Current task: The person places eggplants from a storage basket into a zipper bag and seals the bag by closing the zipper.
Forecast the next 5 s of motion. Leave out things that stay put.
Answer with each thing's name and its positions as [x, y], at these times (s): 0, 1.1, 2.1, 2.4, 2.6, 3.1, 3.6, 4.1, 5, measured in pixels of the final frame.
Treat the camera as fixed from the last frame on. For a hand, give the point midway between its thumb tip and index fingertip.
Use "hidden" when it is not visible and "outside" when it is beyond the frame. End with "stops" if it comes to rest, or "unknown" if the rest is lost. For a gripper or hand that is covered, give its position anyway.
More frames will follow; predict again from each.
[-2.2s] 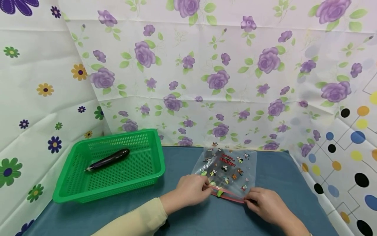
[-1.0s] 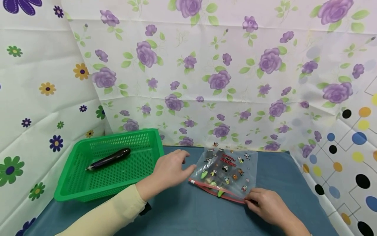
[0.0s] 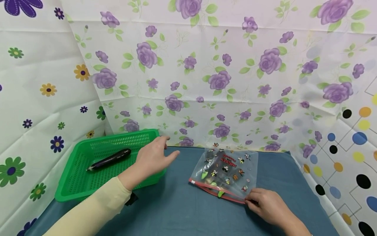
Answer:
left hand: [173, 145] [153, 135] [134, 132] [128, 132] [125, 133] [121, 138] [120, 147] [117, 151] [112, 163]

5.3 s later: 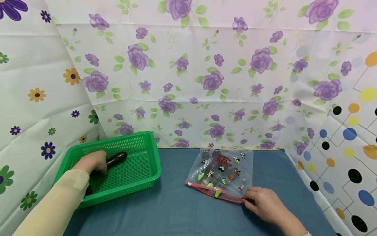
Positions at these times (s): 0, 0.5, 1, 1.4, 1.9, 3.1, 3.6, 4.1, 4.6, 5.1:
dark purple eggplant: [108, 163] [110, 164] [114, 162] [118, 160] [122, 155] [127, 144] [132, 142] [140, 141] [147, 143] [154, 144]

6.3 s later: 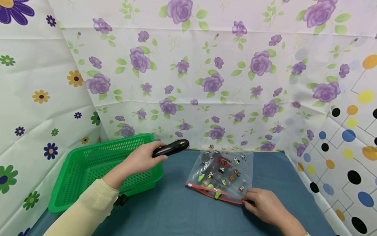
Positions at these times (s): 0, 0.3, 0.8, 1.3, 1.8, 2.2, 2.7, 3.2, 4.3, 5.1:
dark purple eggplant: [167, 149] [171, 151] [177, 154] [184, 158] [189, 166] [192, 173] [197, 181] [199, 187] [207, 198] [212, 198]
left hand: [166, 151] [169, 153] [176, 155] [182, 160] [187, 167] [191, 173] [195, 182] [197, 189] [206, 199] [211, 199]

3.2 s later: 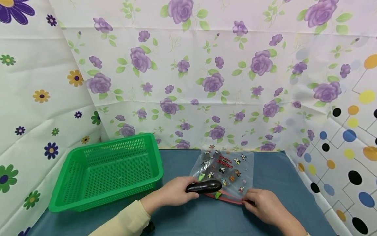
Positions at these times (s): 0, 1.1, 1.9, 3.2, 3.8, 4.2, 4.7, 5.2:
dark purple eggplant: [200, 187] [207, 198] [213, 198] [215, 197] [218, 196] [221, 194] [224, 192] [227, 190]
left hand: [198, 189] [207, 199] [211, 199] [207, 201] [209, 203] [209, 197] [211, 197] [210, 204]

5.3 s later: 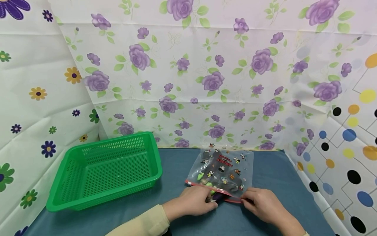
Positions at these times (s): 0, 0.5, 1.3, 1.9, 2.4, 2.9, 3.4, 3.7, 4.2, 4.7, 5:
dark purple eggplant: [227, 189] [230, 187] [234, 184] [236, 182] [238, 179] [238, 178] stops
left hand: [209, 203] [209, 200] [215, 203] [214, 200] [216, 199] [216, 194] [217, 196] [212, 196] [203, 186] [193, 174] [189, 173]

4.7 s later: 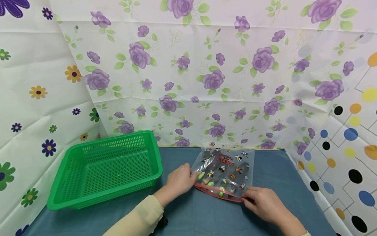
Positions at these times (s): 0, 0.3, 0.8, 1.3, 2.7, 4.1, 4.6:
left hand: [193, 173] [190, 172] [190, 176] [188, 182] stops
right hand: [238, 198] [238, 198] [239, 198] [241, 197] [225, 195] [192, 191] [190, 190]

